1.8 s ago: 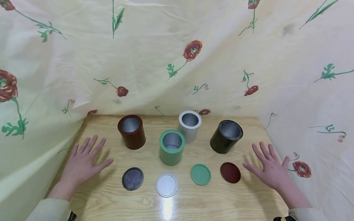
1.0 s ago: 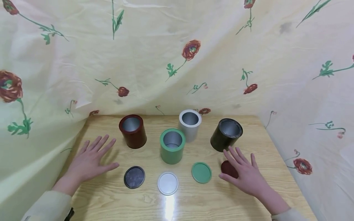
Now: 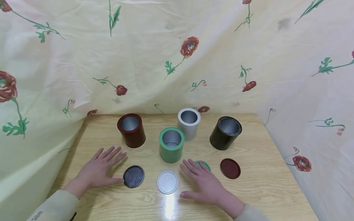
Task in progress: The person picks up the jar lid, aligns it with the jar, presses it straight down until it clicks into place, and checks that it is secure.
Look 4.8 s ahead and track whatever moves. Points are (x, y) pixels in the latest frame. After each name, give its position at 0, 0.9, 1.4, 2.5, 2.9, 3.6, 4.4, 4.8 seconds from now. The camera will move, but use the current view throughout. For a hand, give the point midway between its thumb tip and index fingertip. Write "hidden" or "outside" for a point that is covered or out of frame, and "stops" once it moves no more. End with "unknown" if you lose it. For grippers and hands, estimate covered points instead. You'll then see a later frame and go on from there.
black round lid: (134, 176) (134, 176) (134, 176) (133, 177) (134, 177) (134, 178) (124, 171) (122, 165)
left hand: (131, 167) (134, 173) (133, 174) (134, 176) (135, 177) (135, 179) (125, 172) (123, 166)
right hand: (186, 179) (151, 184) (147, 177) (145, 176) (145, 176) (144, 177) (136, 169) (135, 163)

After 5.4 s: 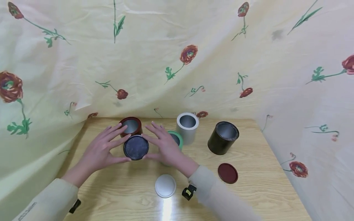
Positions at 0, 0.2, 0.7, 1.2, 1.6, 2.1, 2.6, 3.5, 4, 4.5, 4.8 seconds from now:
black round lid: (136, 147) (144, 143) (164, 131) (181, 127) (198, 126) (216, 126) (226, 126) (229, 130) stops
left hand: (136, 148) (143, 143) (165, 132) (182, 127) (198, 126) (217, 125) (227, 125) (231, 128) stops
right hand: (148, 147) (157, 142) (176, 132) (194, 127) (210, 127) (229, 128) (238, 128) (242, 131) (240, 132) stops

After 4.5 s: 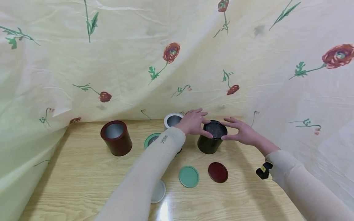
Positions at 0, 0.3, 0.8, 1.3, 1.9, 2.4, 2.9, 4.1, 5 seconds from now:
left hand: (217, 129) (217, 129) (217, 128) (217, 127) (219, 126) (219, 127) (219, 128) (219, 126) (177, 128)
right hand: (227, 130) (227, 131) (228, 130) (227, 127) (226, 128) (225, 129) (224, 129) (224, 127) (201, 136)

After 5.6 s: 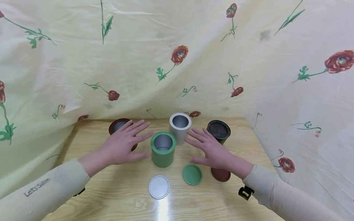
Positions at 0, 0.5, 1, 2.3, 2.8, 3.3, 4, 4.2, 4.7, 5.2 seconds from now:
white round lid: (159, 187) (159, 187) (159, 187) (159, 187) (159, 187) (160, 188) (161, 188) (162, 187) (162, 186) (163, 180)
left hand: (157, 144) (151, 165) (154, 178) (158, 186) (159, 187) (160, 188) (163, 188) (162, 188) (162, 187) (163, 181)
right hand: (193, 150) (189, 164) (185, 176) (174, 187) (173, 188) (172, 188) (172, 188) (172, 188) (173, 187) (175, 181)

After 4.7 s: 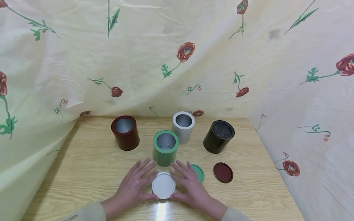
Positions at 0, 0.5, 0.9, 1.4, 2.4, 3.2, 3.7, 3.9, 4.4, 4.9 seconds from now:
white round lid: (164, 185) (165, 180) (167, 172) (173, 156) (184, 128) (187, 118) (186, 115) (186, 116) (185, 117) (184, 119)
left hand: (164, 187) (165, 181) (167, 172) (172, 157) (184, 128) (187, 118) (187, 115) (187, 116) (186, 116) (185, 118)
right hand: (175, 187) (177, 181) (180, 173) (186, 158) (197, 130) (199, 120) (198, 117) (198, 117) (197, 117) (196, 119)

